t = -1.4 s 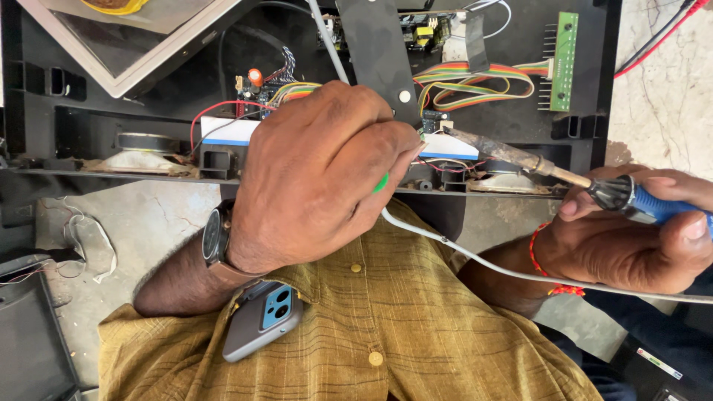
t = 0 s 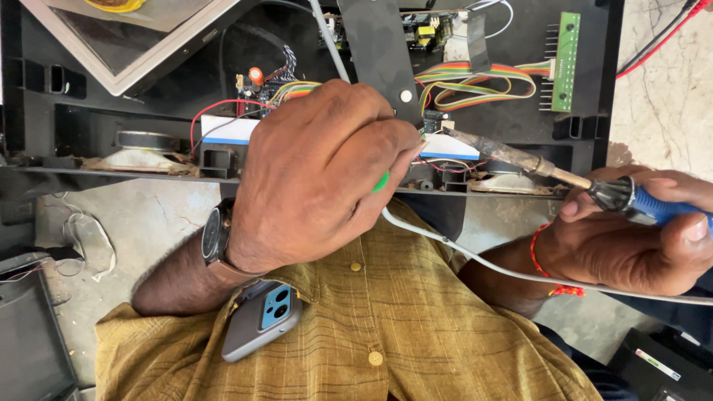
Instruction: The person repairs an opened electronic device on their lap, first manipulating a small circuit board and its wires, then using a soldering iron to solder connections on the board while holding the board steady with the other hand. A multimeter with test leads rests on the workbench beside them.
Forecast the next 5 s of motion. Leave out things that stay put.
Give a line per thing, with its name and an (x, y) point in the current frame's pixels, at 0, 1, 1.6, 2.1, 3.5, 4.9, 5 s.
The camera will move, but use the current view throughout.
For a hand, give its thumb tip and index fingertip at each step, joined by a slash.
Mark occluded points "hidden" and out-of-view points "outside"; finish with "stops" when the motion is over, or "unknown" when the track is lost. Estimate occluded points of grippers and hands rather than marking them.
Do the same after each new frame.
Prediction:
left hand: (418, 153)/(399, 144) (419, 154)/(399, 148) (417, 154)/(401, 147) (417, 156)/(399, 146) (415, 159)/(409, 143) stops

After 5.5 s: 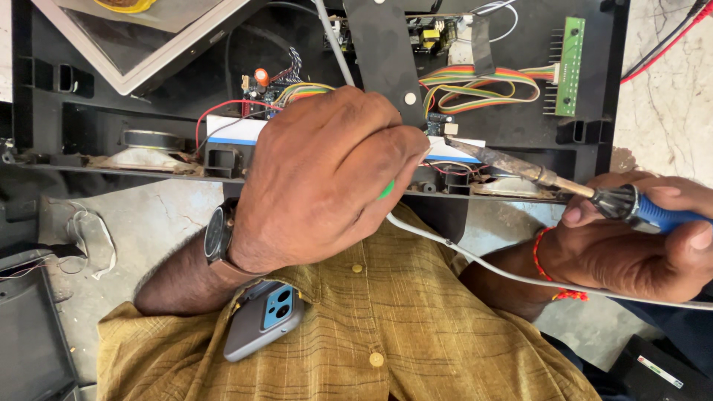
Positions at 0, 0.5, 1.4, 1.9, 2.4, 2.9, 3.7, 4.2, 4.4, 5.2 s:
blue-handled soldering iron: (612, 200) (611, 200) (610, 202) (609, 200) (608, 202) (655, 186) outside outside (619, 394) (602, 350)
green solder wire spool: (387, 190) (388, 193) (387, 197) (388, 196) (386, 195) (371, 187) (349, 181) (357, 181) (364, 183) (373, 184)
thin pale yellow wire: (448, 163) (448, 163) (448, 164) (448, 164) (447, 164) (457, 167) (425, 166) (433, 164) (441, 163) (454, 156)
left hand: (413, 163)/(414, 144) (415, 163)/(417, 144) (419, 167)/(417, 153) (421, 166)/(418, 151) (421, 168)/(419, 151) (411, 165)/(415, 148) (389, 145)/(382, 145) (393, 147)/(393, 140) (397, 152)/(401, 142) (409, 152)/(410, 144)
right hand: (712, 236)/(665, 199) (712, 236)/(658, 202) (708, 236)/(664, 198) (709, 234)/(662, 199) (712, 233)/(665, 200) outside/(682, 181) outside outside outside (648, 395)/(651, 375)

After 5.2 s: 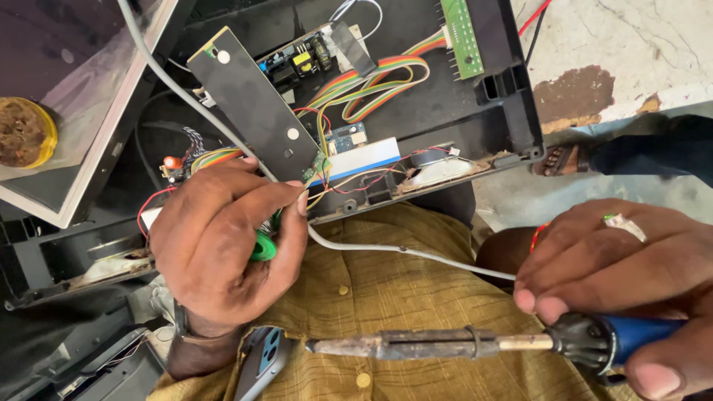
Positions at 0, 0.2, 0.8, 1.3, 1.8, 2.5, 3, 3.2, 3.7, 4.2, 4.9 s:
blue-handled soldering iron: (574, 339) (569, 332) (341, 240) (363, 221) (517, 209) (517, 363) (533, 368) (538, 373) (536, 374) (546, 368) (548, 379)
green solder wire spool: (263, 242) (263, 244) (281, 285) (277, 293) (254, 289) (264, 259) (264, 253) stops
thin pale yellow wire: (343, 179) (343, 179) (347, 185) (322, 199) (319, 222) (325, 187) stops
left hand: (300, 191)/(283, 191) (301, 196)/(285, 193) (322, 242)/(314, 230) (315, 246)/(308, 240) (295, 231)/(280, 230) (294, 213)/(282, 205) (295, 205)/(279, 195) (295, 204)/(277, 190) (288, 199)/(269, 192) stops
right hand: (643, 381)/(625, 364) (653, 383)/(628, 366) (354, 290)/(339, 258) (372, 291)/(350, 242) (518, 277)/(456, 237) (577, 373)/(523, 347) (584, 363)/(507, 331) (588, 361)/(504, 333) (586, 368)/(509, 336) (598, 361)/(518, 324) (603, 375)/(523, 336)

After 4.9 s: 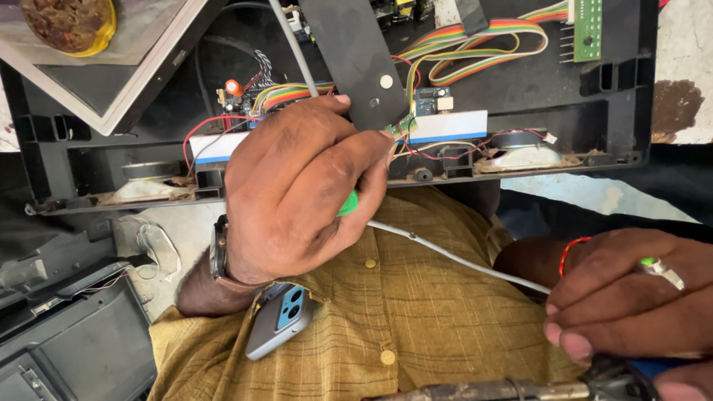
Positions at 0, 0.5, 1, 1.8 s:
blue-handled soldering iron: (608, 382) (611, 379) (614, 376) (643, 177)
green solder wire spool: (348, 203) (350, 204) (350, 203) (306, 205)
thin pale yellow wire: (432, 145) (433, 144) (433, 144) (395, 176)
left hand: (385, 149)/(381, 140) (385, 151)/(381, 139) (385, 151)/(381, 139) (354, 157)/(338, 146)
right hand: (680, 388)/(581, 337) (677, 379)/(578, 334) (678, 373)/(587, 333) outside/(703, 167)

